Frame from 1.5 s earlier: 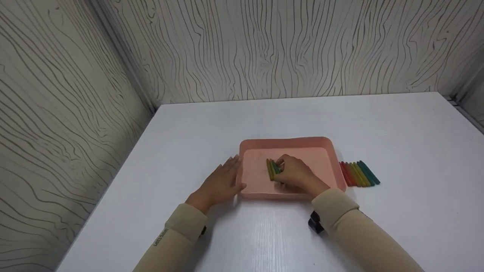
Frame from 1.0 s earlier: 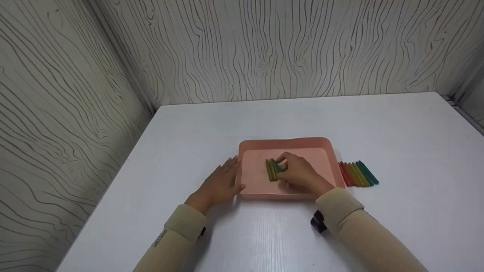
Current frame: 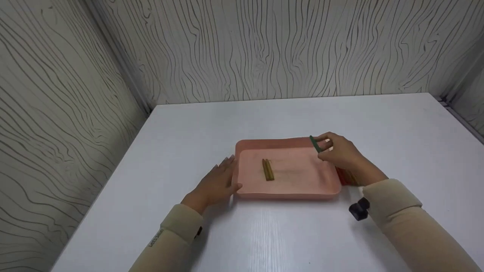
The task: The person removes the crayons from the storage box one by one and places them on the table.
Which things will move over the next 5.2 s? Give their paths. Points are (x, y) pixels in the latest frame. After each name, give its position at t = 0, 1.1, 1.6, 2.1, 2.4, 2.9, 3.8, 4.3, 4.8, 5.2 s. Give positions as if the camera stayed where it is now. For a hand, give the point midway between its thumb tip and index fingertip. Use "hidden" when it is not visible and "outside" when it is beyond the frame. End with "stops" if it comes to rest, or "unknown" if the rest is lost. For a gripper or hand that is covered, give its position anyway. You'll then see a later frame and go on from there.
green crayon: (315, 145) (365, 163) (366, 169) stops
right hand: (322, 154) (372, 172) (373, 176) (371, 164) (368, 158) (351, 142) (303, 151) (289, 159) (277, 165) (276, 169)

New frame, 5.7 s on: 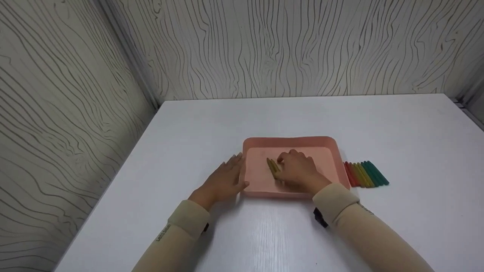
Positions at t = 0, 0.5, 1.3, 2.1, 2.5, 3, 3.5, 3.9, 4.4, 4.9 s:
yellow-green crayon: (275, 166) (276, 167) (298, 154) (350, 152) (367, 158) (378, 166) (381, 170) stops
right hand: (283, 174) (282, 177) (302, 159) (355, 158) (372, 165) (382, 172) (384, 175) (382, 166) (380, 151) (362, 137)

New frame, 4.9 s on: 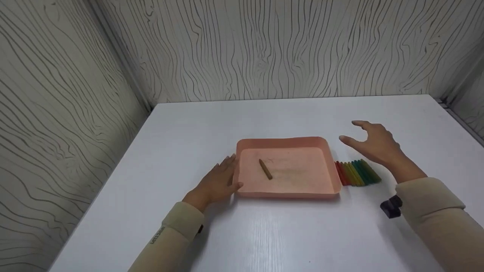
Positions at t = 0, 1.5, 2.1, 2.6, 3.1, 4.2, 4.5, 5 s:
brown crayon: (265, 169) (265, 169) (265, 169) (265, 167) (265, 167) (266, 156) (277, 145) (310, 140)
right hand: (352, 137) (276, 156) (268, 166) (268, 171) (272, 176) (272, 165) (285, 157) (316, 151)

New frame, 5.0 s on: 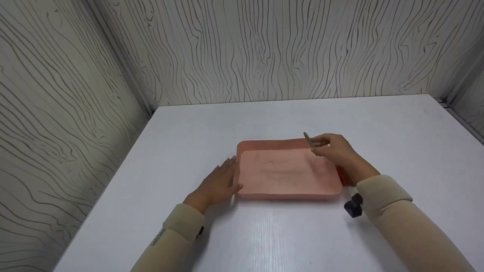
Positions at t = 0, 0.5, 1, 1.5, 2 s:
brown crayon: (309, 141) (346, 145) (368, 154) (374, 164) hidden
right hand: (316, 152) (352, 156) (375, 165) (383, 175) unknown

